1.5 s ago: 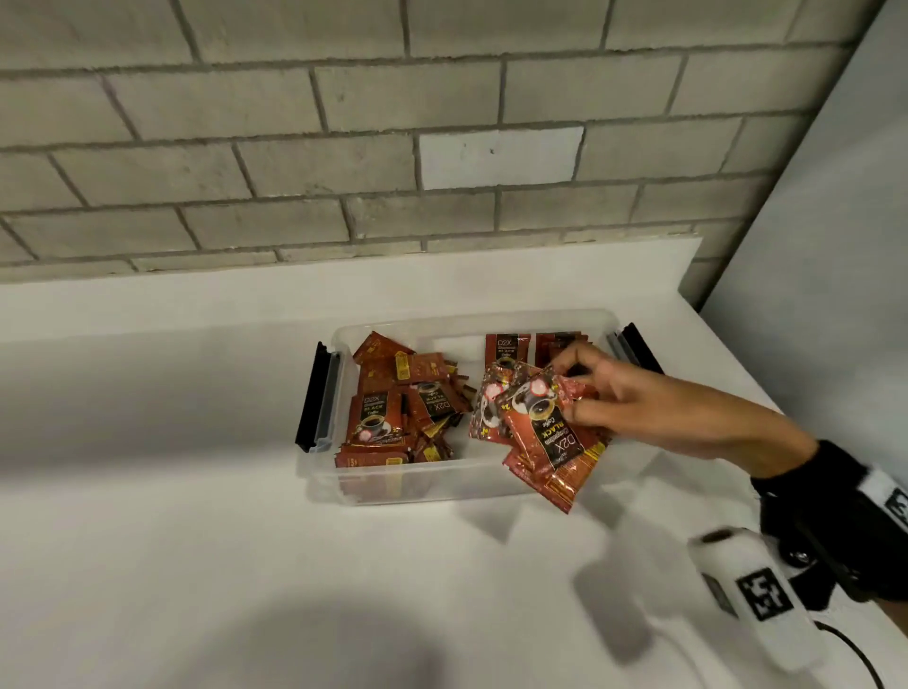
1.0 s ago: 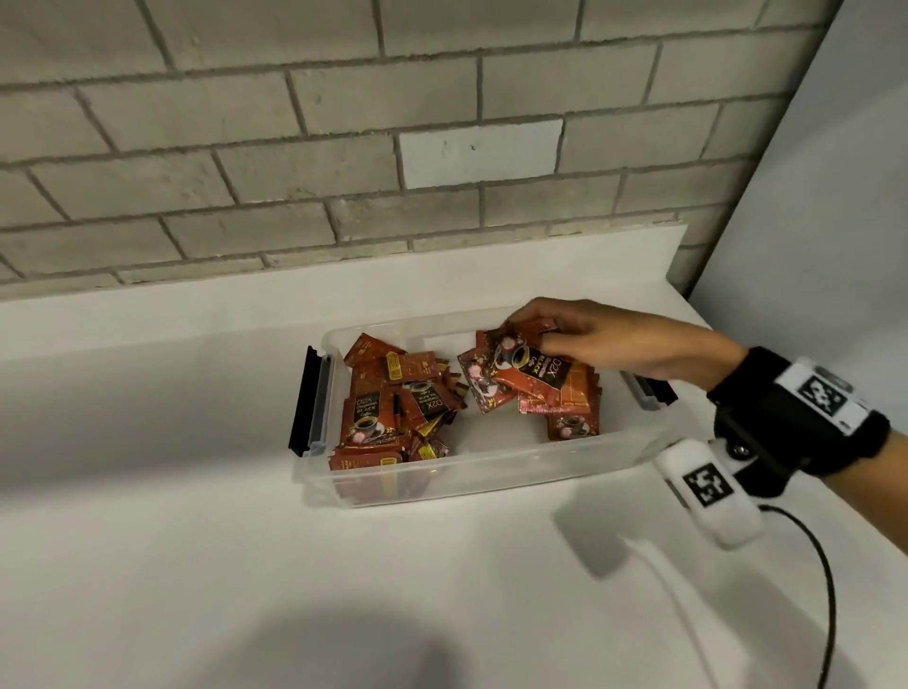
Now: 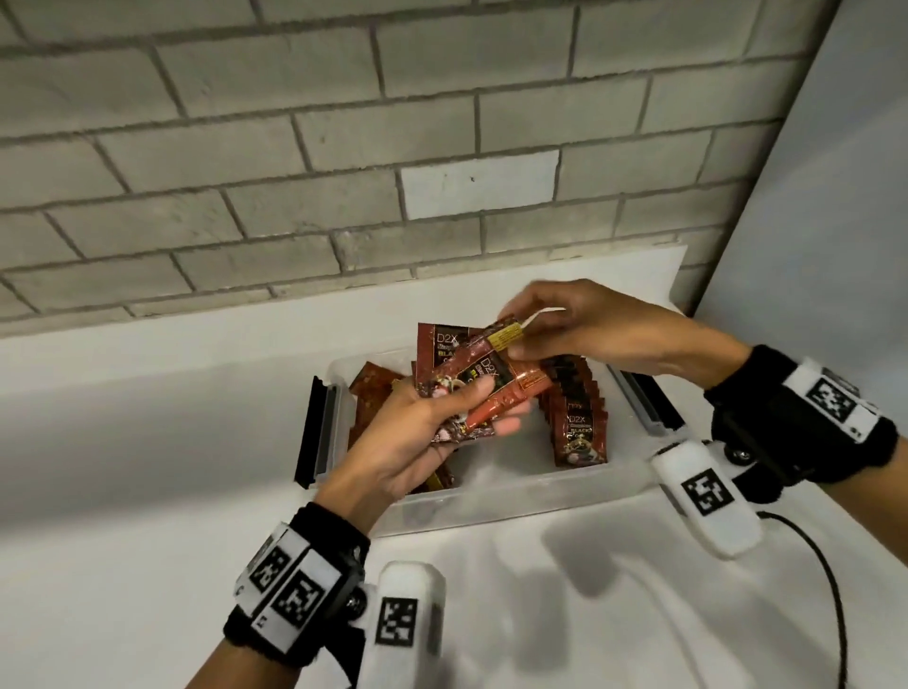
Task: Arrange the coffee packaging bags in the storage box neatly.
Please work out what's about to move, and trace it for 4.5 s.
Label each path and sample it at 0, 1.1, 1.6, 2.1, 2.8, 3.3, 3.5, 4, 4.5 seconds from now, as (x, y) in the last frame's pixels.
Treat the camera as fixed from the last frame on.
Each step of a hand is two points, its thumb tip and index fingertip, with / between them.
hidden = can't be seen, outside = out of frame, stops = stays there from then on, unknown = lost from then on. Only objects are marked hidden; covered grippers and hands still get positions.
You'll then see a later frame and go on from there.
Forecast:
bunch of red coffee sachets: (477, 378) (477, 382) (502, 379) (520, 363) (582, 434) (586, 432) (582, 419) (584, 414) (581, 410)
left hand: (496, 390)/(514, 374) (504, 401)/(499, 370) (487, 383)/(493, 379) (531, 394)/(528, 355) (576, 456)/(574, 446) (564, 470)/(581, 450) (566, 469)/(574, 457) (558, 451)/(556, 398) (547, 438)/(550, 407)
right hand: (510, 357)/(498, 330) (515, 378)/(508, 353) (530, 362)/(528, 343) (512, 361)/(510, 332) (583, 446)/(575, 432) (596, 443)/(563, 410) (606, 412)/(588, 408) (609, 392)/(581, 394) (601, 373)/(559, 348)

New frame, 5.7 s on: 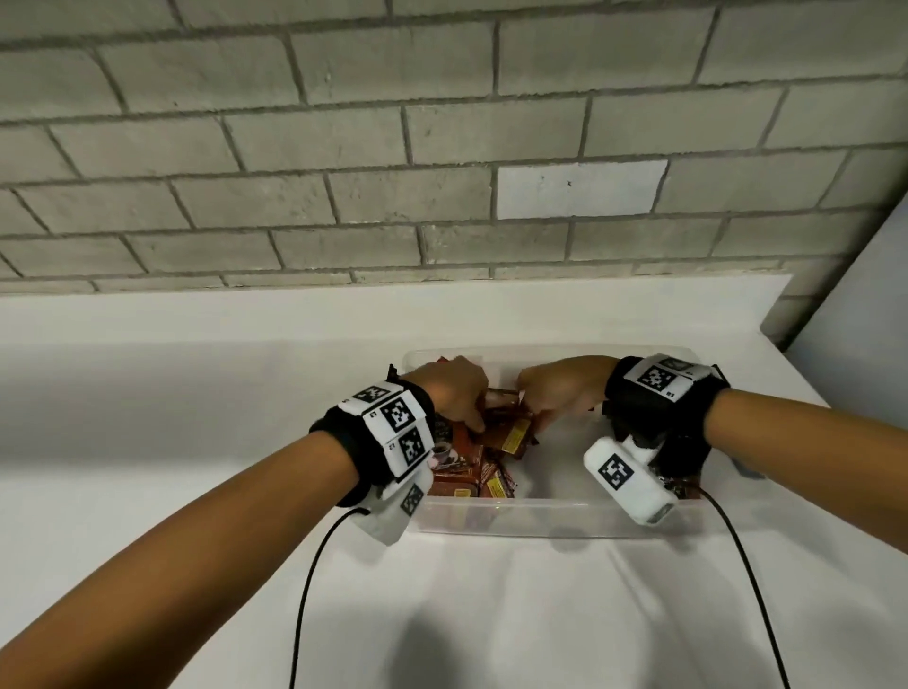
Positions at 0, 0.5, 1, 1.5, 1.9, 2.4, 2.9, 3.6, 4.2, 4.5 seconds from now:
bunch of red coffee sachets: (490, 408) (466, 352) (460, 335) (547, 378) (587, 426) (570, 405) (591, 399) (597, 434) (588, 417) (585, 422)
left hand: (488, 424)/(474, 405) (452, 342)/(442, 347) (436, 338)/(450, 342) (535, 406)/(533, 378) (537, 377)/(581, 400) (573, 420)/(566, 388) (557, 405)/(559, 388) (574, 409)/(599, 409) (583, 439)/(591, 394) (588, 444)/(585, 395)
right hand: (530, 418)/(522, 413) (528, 407)/(522, 406) (508, 311)/(506, 354) (580, 382)/(581, 360) (634, 411)/(618, 404) (644, 387)/(621, 348) (640, 413)/(640, 387) (630, 415)/(579, 396) (589, 415)/(599, 334) (590, 430)/(562, 374)

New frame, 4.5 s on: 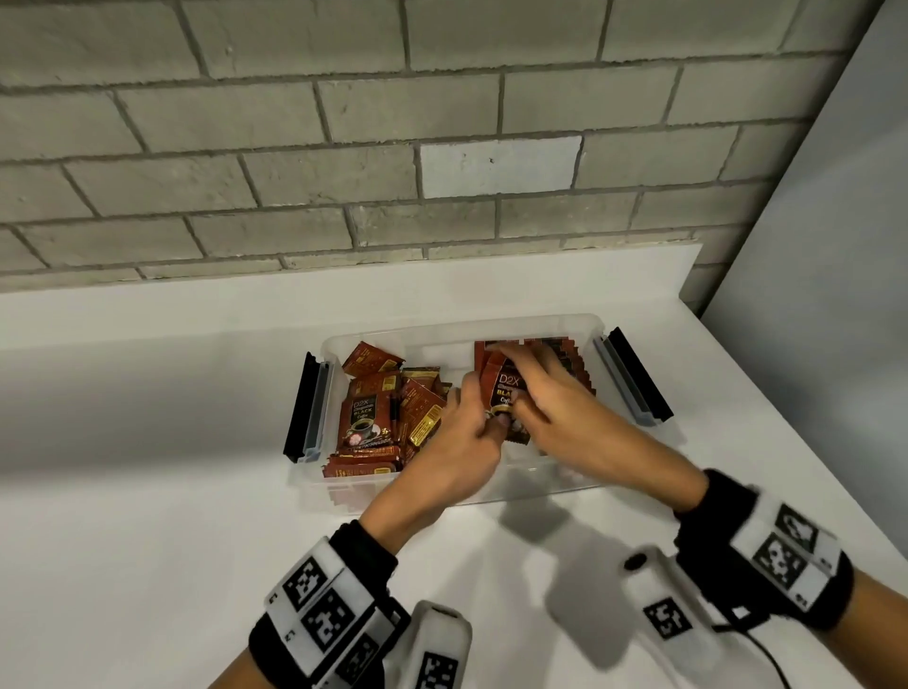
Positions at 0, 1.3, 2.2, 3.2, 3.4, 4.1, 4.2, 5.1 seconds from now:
bunch of red coffee sachets: (505, 388) (492, 363) (496, 396) (484, 386) (489, 401) (488, 383) (488, 373) (489, 359)
left hand: (508, 408)/(506, 363) (484, 420)/(487, 413) (428, 380)/(458, 375) (448, 390)/(490, 370) (460, 383)/(479, 355) (460, 379)/(479, 358) (459, 379)/(480, 360) (465, 390)/(495, 385)
right hand: (510, 394)/(482, 344) (511, 353)/(493, 341) (516, 378)/(494, 383) (530, 417)/(499, 407) (524, 407)/(498, 419) (526, 384)/(517, 384) (532, 378)/(530, 380) (533, 352)/(523, 357)

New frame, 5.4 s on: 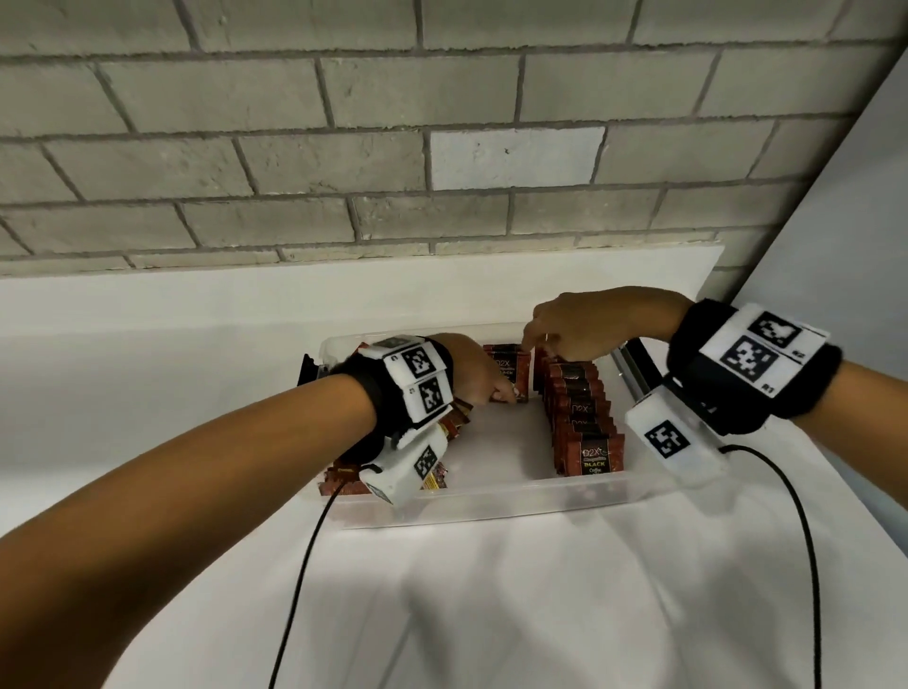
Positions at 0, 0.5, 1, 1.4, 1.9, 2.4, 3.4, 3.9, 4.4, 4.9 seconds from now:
bunch of red coffee sachets: (509, 372) (508, 379) (507, 389) (505, 400) stops
bunch of red coffee sachets: hidden (366, 444) (367, 453) (368, 458) (373, 459) (449, 393) (480, 441) (489, 443) (489, 460) (492, 436)
left hand: (477, 393)/(511, 395) (348, 396)/(395, 393) (373, 484)/(409, 458) (381, 483)/(407, 467) (383, 478)/(403, 455) (441, 385)/(439, 362) (480, 426)/(492, 401) (500, 479)/(496, 423) (496, 450)/(524, 444) (482, 468)/(495, 439)
right hand: (550, 340)/(520, 346) (460, 420)/(464, 398) (426, 421)/(424, 429) (452, 383)/(445, 379) (504, 394)/(483, 385) (451, 415)/(441, 375) (520, 412)/(522, 374) (551, 430)/(541, 389) (545, 430)/(508, 413) (542, 412)/(518, 363)

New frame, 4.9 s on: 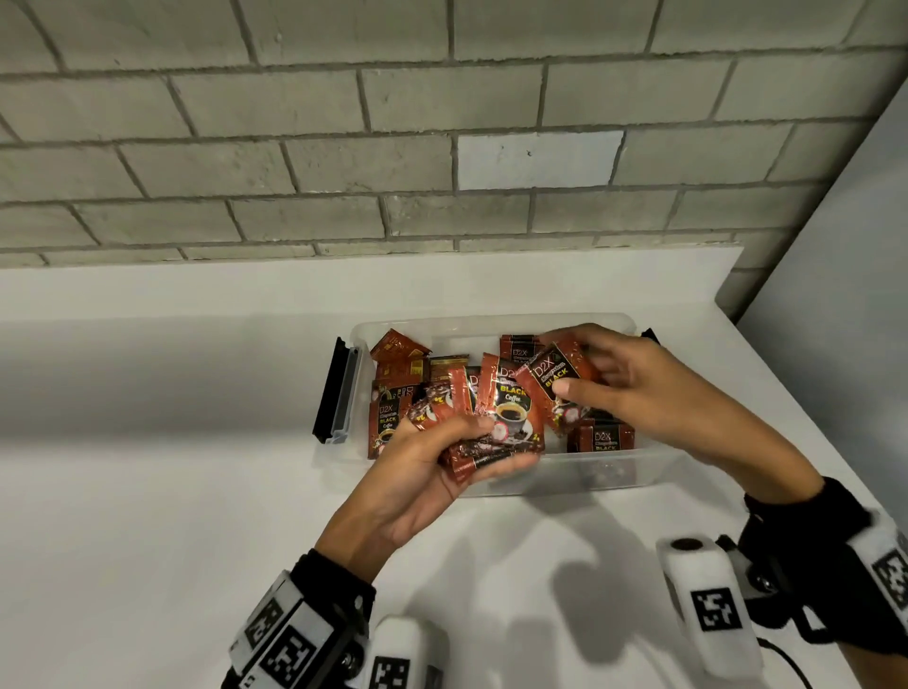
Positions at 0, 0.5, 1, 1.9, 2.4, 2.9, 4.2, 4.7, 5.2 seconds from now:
bunch of red coffee sachets: (508, 406) (518, 407) (517, 403) (535, 415) (540, 375) (523, 406) (538, 421) (603, 494) (562, 338)
left hand: (498, 431)/(511, 409) (502, 418)/(510, 398) (507, 430)/(517, 399) (510, 430)/(515, 423) (486, 387)/(481, 367) (492, 426)/(480, 374) (551, 448)/(546, 393) (602, 523)/(615, 463) (573, 366)/(569, 349)
right hand: (554, 386)/(533, 341) (558, 399)/(546, 375) (576, 391)/(563, 365) (562, 408)/(537, 372) (586, 379)/(570, 353) (545, 415)/(535, 390) (540, 431)/(549, 354) (569, 463)/(579, 459) (556, 373)/(546, 324)

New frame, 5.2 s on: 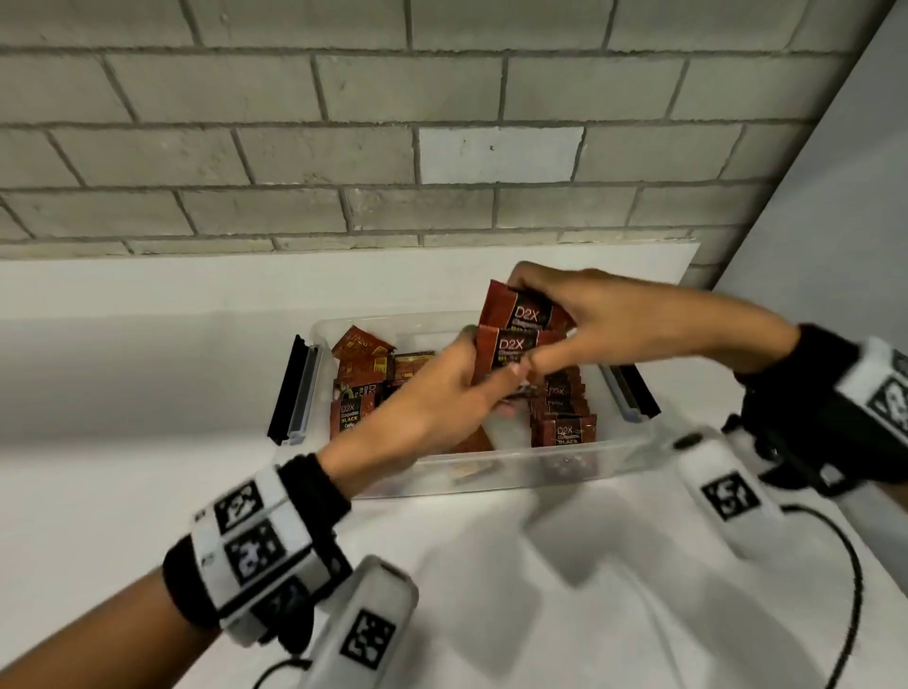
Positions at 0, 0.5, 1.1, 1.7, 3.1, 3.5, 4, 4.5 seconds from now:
bunch of red coffee sachets: (519, 334) (507, 368) (495, 391) (485, 362) (495, 367) (492, 376) stops
single red coffee sachet: (475, 443) (466, 441) (456, 444) (456, 446) (456, 446) (456, 446) (462, 445) (428, 367)
left hand: (530, 362)/(527, 345) (437, 431)/(487, 447) (432, 433)/(487, 435) (464, 433)/(487, 389) (473, 434)/(507, 395) (459, 420)/(483, 417) (430, 433)/(450, 453) (412, 363)/(427, 369)
right hand: (512, 369)/(503, 319) (517, 383)/(501, 357) (502, 400)/(486, 373) (490, 373)/(468, 333) (534, 349)/(537, 353) (539, 330)/(531, 336) (561, 307)/(535, 318) (502, 355)/(490, 360)

